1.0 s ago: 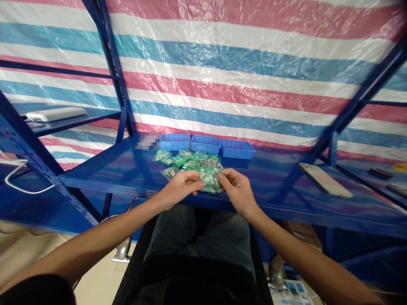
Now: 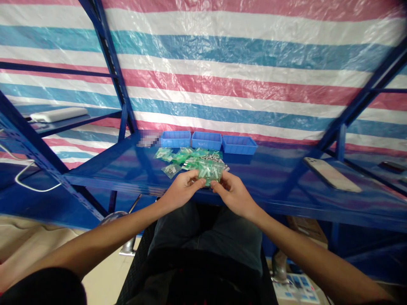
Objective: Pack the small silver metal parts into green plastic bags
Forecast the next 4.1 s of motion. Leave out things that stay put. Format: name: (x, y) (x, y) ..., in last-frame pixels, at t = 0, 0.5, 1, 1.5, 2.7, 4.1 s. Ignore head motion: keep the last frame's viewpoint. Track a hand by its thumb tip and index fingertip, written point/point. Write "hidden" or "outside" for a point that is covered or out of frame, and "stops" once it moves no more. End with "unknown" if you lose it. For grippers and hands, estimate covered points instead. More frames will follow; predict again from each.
green plastic bag of metal parts: (210, 173) (209, 174) (208, 177) (208, 179) (202, 183) (207, 178)
left hand: (208, 181)/(204, 186) (207, 182)/(204, 184) (206, 184)/(205, 186) (200, 169)/(204, 171) (199, 165)/(205, 175) (206, 186)/(209, 178)

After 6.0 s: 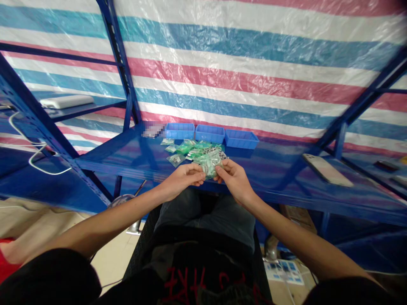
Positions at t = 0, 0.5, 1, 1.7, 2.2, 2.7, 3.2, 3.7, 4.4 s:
green plastic bag of metal parts: (211, 165) (207, 172) (209, 175) (203, 170) (207, 174) (210, 173) (207, 174) (200, 165) (211, 171)
left hand: (206, 175)/(204, 177) (206, 180)/(205, 179) (208, 181)/(206, 182) (198, 167)/(196, 161) (203, 174)/(199, 170) (205, 180)/(202, 181) (204, 177)/(203, 176) (199, 170)/(196, 165) (198, 175)/(206, 176)
right hand: (214, 168)/(217, 171) (207, 177)/(209, 181) (206, 180)/(206, 181) (214, 171)/(213, 163) (207, 177)/(208, 177) (208, 178)/(208, 178) (211, 178)/(211, 178) (221, 170)/(219, 161) (214, 174)/(217, 175)

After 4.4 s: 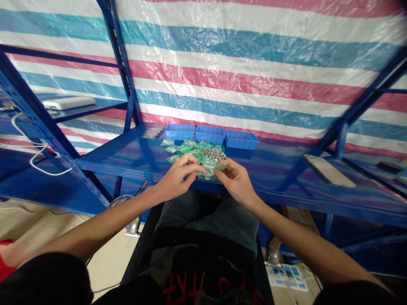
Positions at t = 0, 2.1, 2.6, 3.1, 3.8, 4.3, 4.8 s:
green plastic bag of metal parts: (167, 142) hidden (202, 150) (220, 157) stops
right hand: (214, 173)/(217, 174) (221, 167)/(218, 167) (221, 163)/(222, 157) (221, 162)/(222, 158) (219, 165)/(219, 163) (220, 165)/(221, 167) (222, 163)/(223, 165)

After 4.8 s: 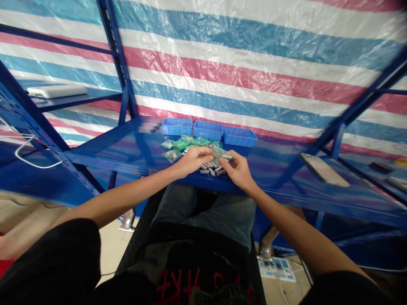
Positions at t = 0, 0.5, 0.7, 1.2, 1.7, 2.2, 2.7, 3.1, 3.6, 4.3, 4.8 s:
left hand: (216, 158)/(217, 158) (215, 158)/(219, 157) (215, 158)/(220, 156) (217, 158)/(217, 159) (216, 155)/(219, 150) (215, 155)/(215, 147) (214, 157)/(216, 147) (211, 156)/(213, 142) (214, 154)/(214, 140) (217, 159)/(218, 151) (215, 159)/(213, 158)
right hand: (219, 160)/(220, 161) (217, 160)/(218, 163) (214, 162)/(218, 165) (214, 162)/(217, 166) (217, 159)/(218, 159) (217, 156)/(221, 157) (217, 157)/(218, 157) (211, 162)/(214, 164) (211, 164)/(212, 163) (213, 162)/(212, 161) (219, 159)/(217, 157)

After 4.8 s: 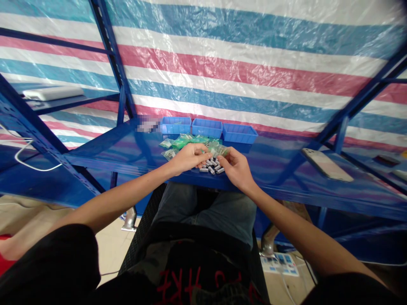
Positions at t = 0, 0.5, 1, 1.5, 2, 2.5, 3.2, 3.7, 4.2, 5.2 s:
green plastic bag of metal parts: (216, 150) (212, 151) (216, 150) (214, 150) (191, 124) hidden hidden hidden (176, 122) (176, 122)
green plastic bag of metal parts: (166, 143) (166, 143) (166, 143) (166, 143) (166, 143) (166, 143) (175, 127) (224, 150) (227, 151) (221, 151)
left hand: (213, 157)/(212, 156) (212, 155)/(210, 140) (211, 144)/(212, 155) (212, 153)/(210, 140) (194, 125)/(192, 126) (183, 128)/(178, 128) (173, 126)/(174, 124) (204, 162)/(206, 155) (196, 168)/(198, 169) (194, 165)/(202, 158)
right hand: (218, 157)/(216, 155) (221, 151)/(217, 148) (221, 156)/(218, 154) (216, 157)/(217, 158) (215, 156)/(219, 149) (220, 153)/(220, 148) (219, 153)/(218, 152) (226, 147)/(226, 152) (229, 151)/(228, 153) (222, 149)/(224, 152)

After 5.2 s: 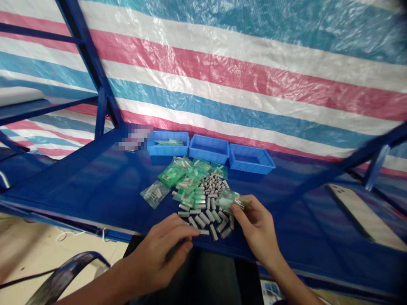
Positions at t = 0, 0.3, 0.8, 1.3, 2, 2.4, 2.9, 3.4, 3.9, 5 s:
green plastic bag of metal parts: (228, 201) (214, 223) (215, 210) (210, 222) (197, 231) (207, 223) (198, 235) (201, 240) (198, 238) (187, 207)
left hand: (186, 244)/(201, 235) (207, 236)/(203, 236) (212, 216)/(204, 218) (203, 230)/(198, 228) (192, 233)/(188, 212) (187, 230)/(192, 221) (192, 242)/(192, 228) (187, 235)/(192, 228) (192, 250)/(191, 239) (175, 208)/(174, 201)
right hand: (232, 207)/(234, 209) (216, 238)/(219, 220) (221, 221)/(225, 225) (220, 235)/(226, 241) (219, 234)/(214, 212) (225, 249)/(220, 245) (218, 259)/(208, 245) (222, 260)/(215, 263) (210, 252)/(209, 254) (211, 251)/(213, 235)

